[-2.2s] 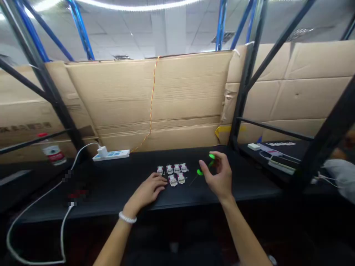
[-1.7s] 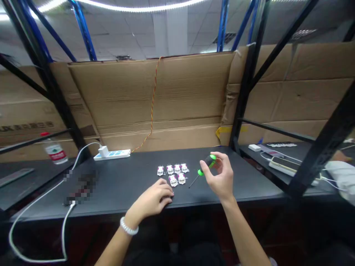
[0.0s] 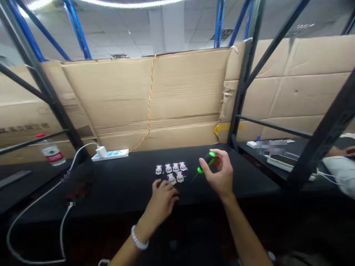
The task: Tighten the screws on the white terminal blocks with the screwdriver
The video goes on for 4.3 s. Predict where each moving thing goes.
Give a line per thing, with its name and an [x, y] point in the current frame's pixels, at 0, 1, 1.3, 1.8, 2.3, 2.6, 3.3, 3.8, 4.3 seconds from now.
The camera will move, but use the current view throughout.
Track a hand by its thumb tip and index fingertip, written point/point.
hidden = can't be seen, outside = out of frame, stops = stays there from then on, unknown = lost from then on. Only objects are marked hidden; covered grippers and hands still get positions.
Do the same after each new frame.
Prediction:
left hand: [175, 195]/[179, 198] [177, 195]/[179, 201] [175, 197]/[181, 197] [177, 203]/[182, 203] [173, 203]/[181, 205] [168, 196]/[173, 200] [163, 193]/[164, 198] stops

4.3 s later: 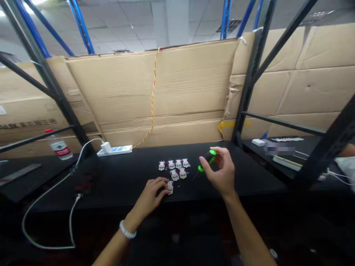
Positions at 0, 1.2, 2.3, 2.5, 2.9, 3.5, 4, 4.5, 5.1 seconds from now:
green and black screwdriver: [204, 165] [178, 170] [176, 172] [176, 172] [171, 172] [166, 170] stops
right hand: [201, 158]/[210, 151] [179, 169]/[184, 156] [178, 173]/[181, 158] [177, 173]/[181, 159] [170, 173]/[172, 159] [170, 167]/[165, 155] [165, 166]/[163, 156] stops

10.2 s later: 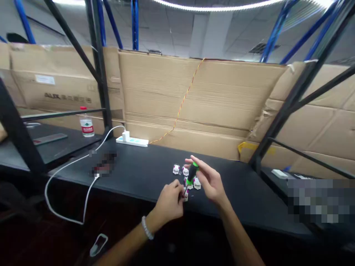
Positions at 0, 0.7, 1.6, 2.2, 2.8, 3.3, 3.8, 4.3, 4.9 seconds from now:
green and black screwdriver: [190, 177] [193, 179] [190, 179] [189, 180] [190, 178] [192, 175] [195, 173] [230, 182] [242, 184]
left hand: [179, 200]/[184, 199] [180, 200]/[184, 199] [182, 201]/[184, 199] [181, 201]/[184, 200] [179, 201]/[182, 199] [181, 201]/[184, 198] [180, 201]/[183, 197] [183, 197]/[186, 197] [192, 195]/[195, 200]
right hand: [196, 172]/[190, 158] [192, 170]/[192, 166] [187, 173]/[190, 166] [187, 168]/[187, 168] [191, 164]/[191, 165] [190, 163]/[193, 159] [196, 169]/[199, 157] [232, 176]/[236, 167] [249, 178]/[254, 169]

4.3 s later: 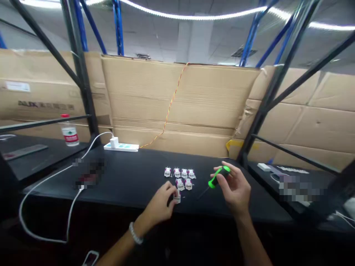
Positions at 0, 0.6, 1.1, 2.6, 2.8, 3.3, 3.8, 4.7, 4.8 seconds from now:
green and black screwdriver: [216, 180] [227, 181] [230, 181] [230, 181] [230, 181] [232, 181] [229, 182] [208, 181] [204, 182]
left hand: [175, 200]/[177, 199] [183, 196]/[186, 201] [181, 197]/[188, 202] [190, 203]/[194, 209] [190, 202]/[192, 211] [182, 201]/[193, 203] [180, 198]/[182, 201] [178, 202]/[180, 204] [178, 202]/[180, 204]
right hand: [218, 174]/[221, 165] [232, 175]/[237, 165] [235, 175]/[239, 165] [232, 176]/[237, 166] [232, 176]/[237, 166] [236, 177]/[241, 167] [231, 176]/[236, 166] [212, 178]/[216, 167] [207, 178]/[212, 167]

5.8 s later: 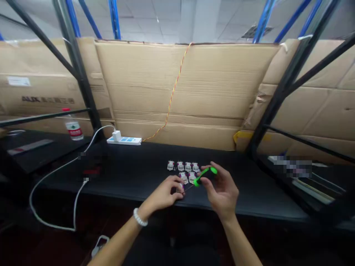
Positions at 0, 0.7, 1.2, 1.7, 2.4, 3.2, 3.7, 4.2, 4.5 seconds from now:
green and black screwdriver: [201, 177] [200, 180] [198, 183] [198, 179] [191, 174] stops
right hand: [202, 178]/[209, 165] [204, 180]/[208, 166] [202, 185]/[206, 172] [198, 179]/[203, 165] [192, 169]/[192, 157] [190, 168]/[192, 156] [197, 166]/[192, 155] stops

